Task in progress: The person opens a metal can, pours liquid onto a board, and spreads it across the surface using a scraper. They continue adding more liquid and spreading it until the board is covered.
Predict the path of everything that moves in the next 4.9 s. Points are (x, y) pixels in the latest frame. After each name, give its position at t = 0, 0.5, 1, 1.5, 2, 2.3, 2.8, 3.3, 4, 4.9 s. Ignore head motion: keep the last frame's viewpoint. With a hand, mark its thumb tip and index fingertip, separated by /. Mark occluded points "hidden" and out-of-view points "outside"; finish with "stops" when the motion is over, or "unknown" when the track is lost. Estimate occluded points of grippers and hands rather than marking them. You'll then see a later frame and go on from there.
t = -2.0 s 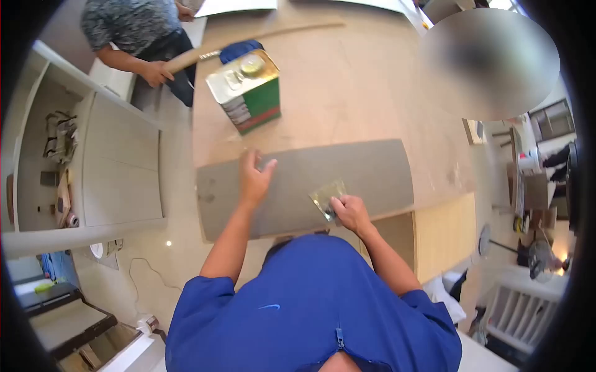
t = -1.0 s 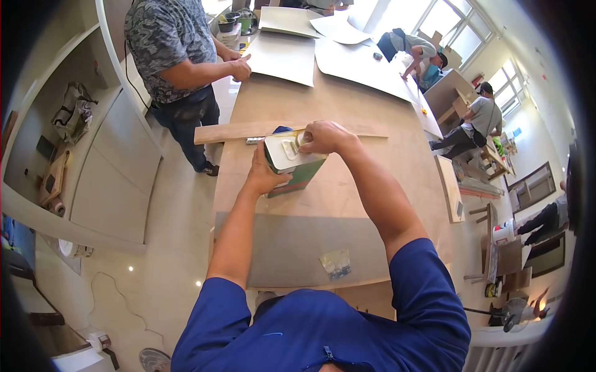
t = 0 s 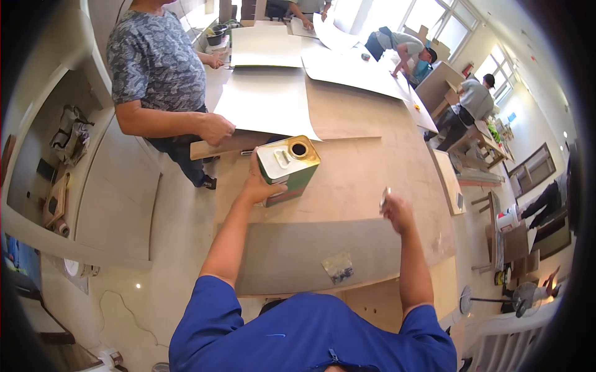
green rectangular metal can: (290, 168) (292, 179) (306, 192) (326, 219) (319, 195) (318, 193) (311, 187) (317, 183) (319, 184) (303, 205)
small round metal cap: (385, 198) (384, 273) (395, 268) (366, 240) stops
flat metal scraper: (338, 268) (338, 268) (338, 268) (338, 268) (326, 239) (320, 231) (333, 240) (361, 237) (370, 244) (365, 265)
left hand: (283, 187)/(255, 150) (287, 187)/(273, 148) (299, 199)/(288, 154) (322, 233)/(318, 176) (314, 204)/(312, 154) (313, 195)/(319, 150) (311, 186)/(320, 151) (320, 179)/(331, 151) (325, 181)/(335, 155) (306, 206)/(323, 173)
right hand: (388, 194)/(385, 199) (390, 272)/(387, 269) (397, 271)/(405, 265) (382, 256)/(386, 256) (310, 258)/(327, 248) (307, 249)/(323, 239) (329, 246)/(328, 243) (355, 245)/(354, 241) (362, 252)/(360, 248) (355, 269)/(360, 262)

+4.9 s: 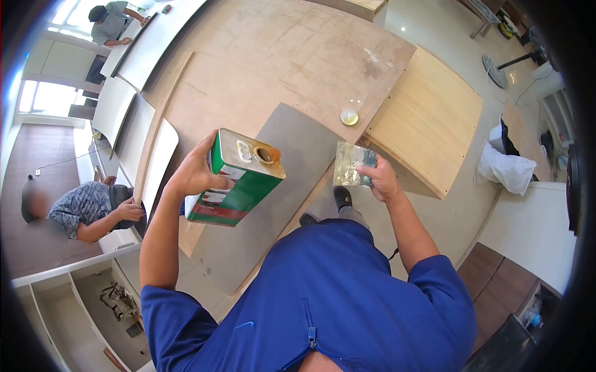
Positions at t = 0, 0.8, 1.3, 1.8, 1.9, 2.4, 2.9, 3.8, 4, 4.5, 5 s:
green rectangular metal can: (236, 178) (228, 200) (231, 204) (226, 207) (222, 208) (226, 208) (202, 148) (206, 141) stops
flat metal scraper: (354, 165) (335, 179) (299, 185) (246, 194) (242, 193) (256, 197) (261, 188) (245, 198) (251, 188) (284, 175) (266, 166)
left hand: (228, 185)/(218, 133) (220, 216)/(209, 161) (221, 225)/(206, 171) (211, 239)/(188, 187) (206, 241)/(184, 189) (211, 241)/(185, 191) (192, 164)/(160, 147) (261, 191)/(262, 184) (258, 188)/(256, 189) (282, 177)/(282, 182) (266, 175)/(264, 177)
right hand: (357, 168)/(355, 155) (341, 175)/(339, 172) (314, 178)/(307, 168) (288, 178)/(268, 185) (285, 175)/(266, 182) (290, 181)/(278, 188) (295, 178)/(289, 178) (275, 186)/(265, 183) (311, 160)/(306, 146) (325, 161)/(320, 142) (325, 164)/(318, 151)

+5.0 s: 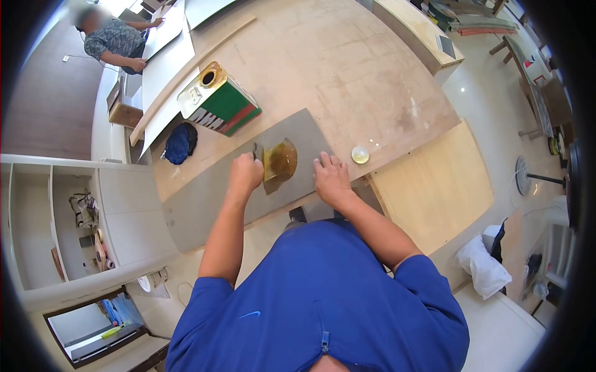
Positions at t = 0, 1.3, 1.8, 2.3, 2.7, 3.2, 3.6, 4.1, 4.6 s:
flat metal scraper: (258, 153) (297, 109) (294, 145) (305, 127) (258, 137) (277, 127) (286, 120) (279, 112) (281, 122)
left hand: (256, 161)/(253, 162) (293, 117)/(288, 117) (276, 151)/(284, 146) (291, 127)/(301, 129) (249, 146)/(253, 142) (275, 130)/(271, 133) (284, 127)/(278, 126) (280, 119)/(274, 121) (282, 128)/(275, 132)
right hand: (317, 178)/(317, 163) (312, 194)/(309, 180) stops

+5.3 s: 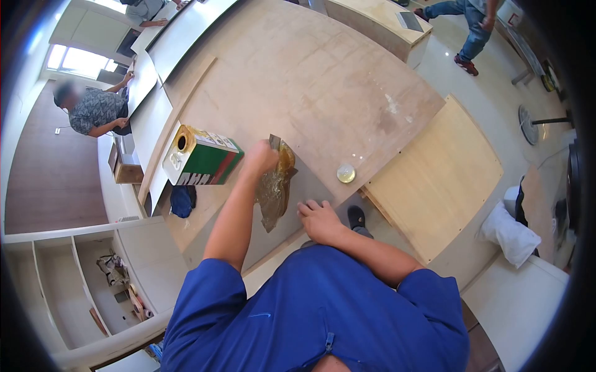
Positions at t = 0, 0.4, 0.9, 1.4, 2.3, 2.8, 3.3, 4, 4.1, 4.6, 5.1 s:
flat metal scraper: (275, 144) (276, 149) (277, 150) (279, 151) (275, 150) (275, 176) (264, 176) (240, 197) (233, 205) (230, 208) (239, 199)
left hand: (273, 149)/(272, 149) (265, 158)/(270, 153) (267, 160)/(270, 157) (276, 164)/(276, 162) (264, 158)/(270, 154) (260, 184)/(269, 179) (250, 178)/(259, 176) (228, 198)/(233, 198) (220, 207)/(225, 205) (228, 215)/(229, 213) (235, 202)/(234, 201)

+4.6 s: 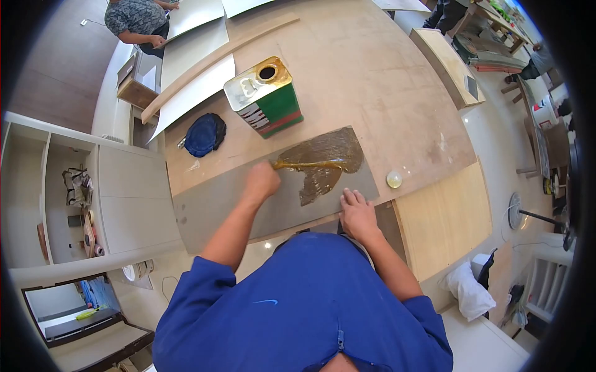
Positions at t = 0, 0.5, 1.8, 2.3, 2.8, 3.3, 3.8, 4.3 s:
flat metal scraper: (274, 166) (289, 160) (283, 165) (292, 152) (312, 148) (282, 175) (317, 150) (345, 131)
left hand: (271, 172)/(269, 170) (283, 162)/(280, 160) (275, 172)/(276, 163) (286, 163)/(289, 154) (308, 159)/(309, 156) (270, 184)/(275, 178) (311, 161)/(311, 158) (341, 142)/(339, 142)

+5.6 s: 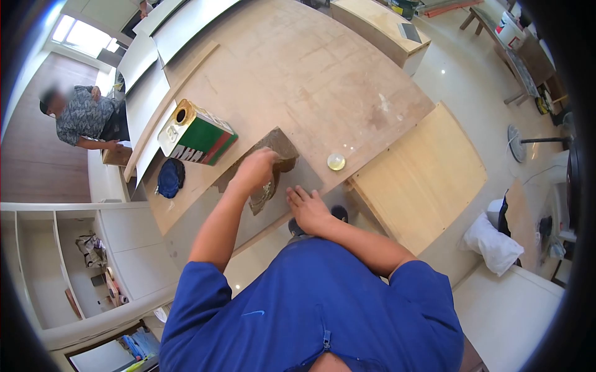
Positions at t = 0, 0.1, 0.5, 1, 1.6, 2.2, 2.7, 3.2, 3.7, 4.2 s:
flat metal scraper: (277, 157) (256, 153) (279, 150) (283, 160) (292, 160) (297, 159) (298, 165) (292, 161) (288, 162) (316, 180)
left hand: (268, 161)/(273, 157) (254, 157)/(255, 154) (275, 158)/(275, 159) (273, 171)/(277, 162) (290, 168)/(286, 168) (290, 167)/(289, 167) (289, 172)/(287, 170) (284, 166)/(280, 165) (280, 166)/(281, 162) (303, 184)/(302, 183)

